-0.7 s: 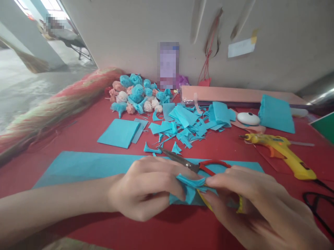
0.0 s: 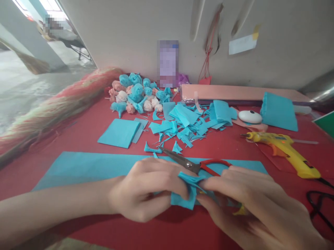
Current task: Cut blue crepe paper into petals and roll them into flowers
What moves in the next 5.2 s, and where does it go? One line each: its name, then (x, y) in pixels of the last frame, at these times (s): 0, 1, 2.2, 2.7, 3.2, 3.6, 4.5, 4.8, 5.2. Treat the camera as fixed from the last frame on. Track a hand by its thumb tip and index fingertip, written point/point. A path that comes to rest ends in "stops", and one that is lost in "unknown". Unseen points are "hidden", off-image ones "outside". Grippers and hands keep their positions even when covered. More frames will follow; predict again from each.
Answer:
small folded blue crepe paper piece: (187, 190) (184, 179) (184, 186) (187, 198) (183, 197) (184, 188) (184, 187) stops
left hand: (174, 189)/(190, 209) (179, 178)/(183, 196) (176, 184)/(183, 204) (176, 191)/(195, 203) (175, 189)/(194, 201) (180, 187)/(185, 205) (175, 185)/(192, 211) (174, 184)/(190, 208) (173, 184)/(189, 205)
right hand: (205, 189)/(206, 190) (208, 192)/(203, 196) (212, 200)/(195, 197) (210, 188)/(203, 194) (206, 197)/(195, 199) (209, 189)/(206, 192) (208, 188)/(199, 189) (207, 184)/(200, 183) (201, 185)/(196, 178)

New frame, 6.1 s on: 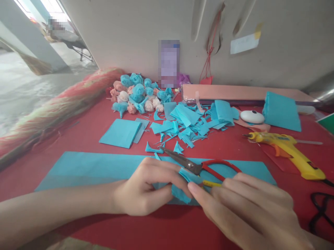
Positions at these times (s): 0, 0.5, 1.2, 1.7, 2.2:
scissors with red and yellow handles: (200, 169) (200, 169) (200, 169) (200, 169) (203, 182)
small folded blue crepe paper piece: (186, 185) (185, 183) (181, 175) (181, 172) (181, 175)
left hand: (174, 182)/(191, 204) (173, 182)/(192, 203) (173, 175)/(188, 188) (174, 179)/(187, 190) (176, 183)/(188, 193)
right hand: (212, 202)/(192, 190) (210, 196)/(193, 183) (193, 188)/(179, 170) (201, 194)/(178, 185) (235, 202)/(201, 169)

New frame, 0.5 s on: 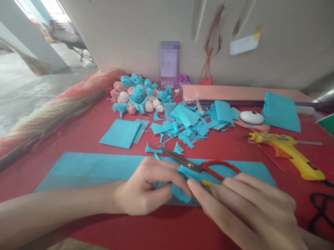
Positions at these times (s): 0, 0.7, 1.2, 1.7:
scissors with red and yellow handles: (200, 169) (200, 169) (200, 169) (203, 183)
small folded blue crepe paper piece: (185, 183) (181, 175) (181, 172) (180, 175)
left hand: (173, 182)/(192, 203) (173, 176)/(188, 189) (174, 179)/(187, 190) (176, 183)/(188, 194)
right hand: (210, 196)/(193, 184) (193, 189)/(179, 170) (201, 195)/(178, 185) (235, 202)/(201, 169)

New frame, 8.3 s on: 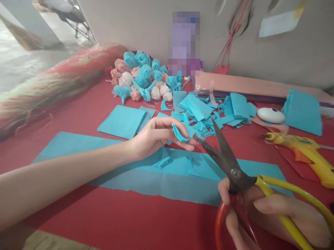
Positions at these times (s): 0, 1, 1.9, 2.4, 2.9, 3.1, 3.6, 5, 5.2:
scissors with red and yellow handles: (243, 180) (240, 184) (238, 186) (239, 190) (238, 190) (239, 191) (262, 158) (246, 168) (246, 168)
small folded blue crepe paper piece: (183, 133) (188, 153) (189, 152) (190, 155) (190, 156) (190, 157) (191, 160) (222, 208) (222, 210)
left hand: (179, 140)/(190, 138) (185, 157)/(200, 161) (186, 155)/(198, 161) (188, 160)/(198, 166) (184, 163)/(199, 168) (186, 161)/(199, 168) (180, 164)/(201, 177) (210, 219)/(219, 227) (210, 215)/(219, 228)
right hand: (255, 199)/(221, 211) (247, 200)/(216, 201) (233, 196)/(223, 210) (250, 217)/(231, 218) (235, 200)/(228, 220) (234, 199)/(227, 219) (243, 166)/(245, 162) (263, 222)/(247, 220) (254, 222)/(237, 222)

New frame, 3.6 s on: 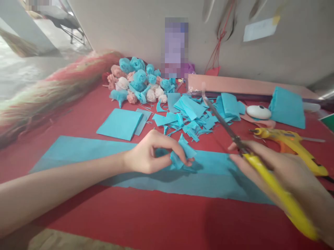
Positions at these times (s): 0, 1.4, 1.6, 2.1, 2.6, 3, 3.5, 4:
scissors with red and yellow handles: (244, 149) (218, 157) stops
small folded blue crepe paper piece: (182, 154) (206, 190) (205, 192) (201, 195) (199, 193) (199, 191) (199, 190) (202, 189)
left hand: (173, 159)/(190, 168) (195, 200)/(204, 207) (195, 197)/(203, 208) (190, 192)/(210, 200) (189, 189)/(211, 188) (186, 188)/(204, 181) (186, 187)/(208, 183) (190, 188)/(211, 175)
right hand: (229, 158)/(231, 155) (235, 197)/(225, 198) (229, 198)/(218, 202) (220, 193)/(213, 191) (220, 200)/(208, 199) (222, 201)/(208, 201) (227, 200)/(209, 203) (211, 205)/(212, 184)

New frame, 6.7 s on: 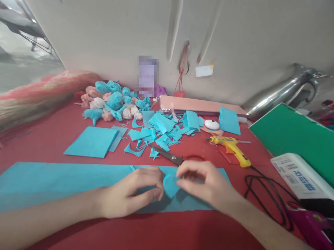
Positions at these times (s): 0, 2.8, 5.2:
small folded blue crepe paper piece: (171, 185) (135, 181) (135, 181)
folded blue crepe paper square: (162, 123) (165, 123) (177, 160)
left hand: (163, 191)/(160, 206) (169, 135)/(170, 137) (172, 151)/(172, 148)

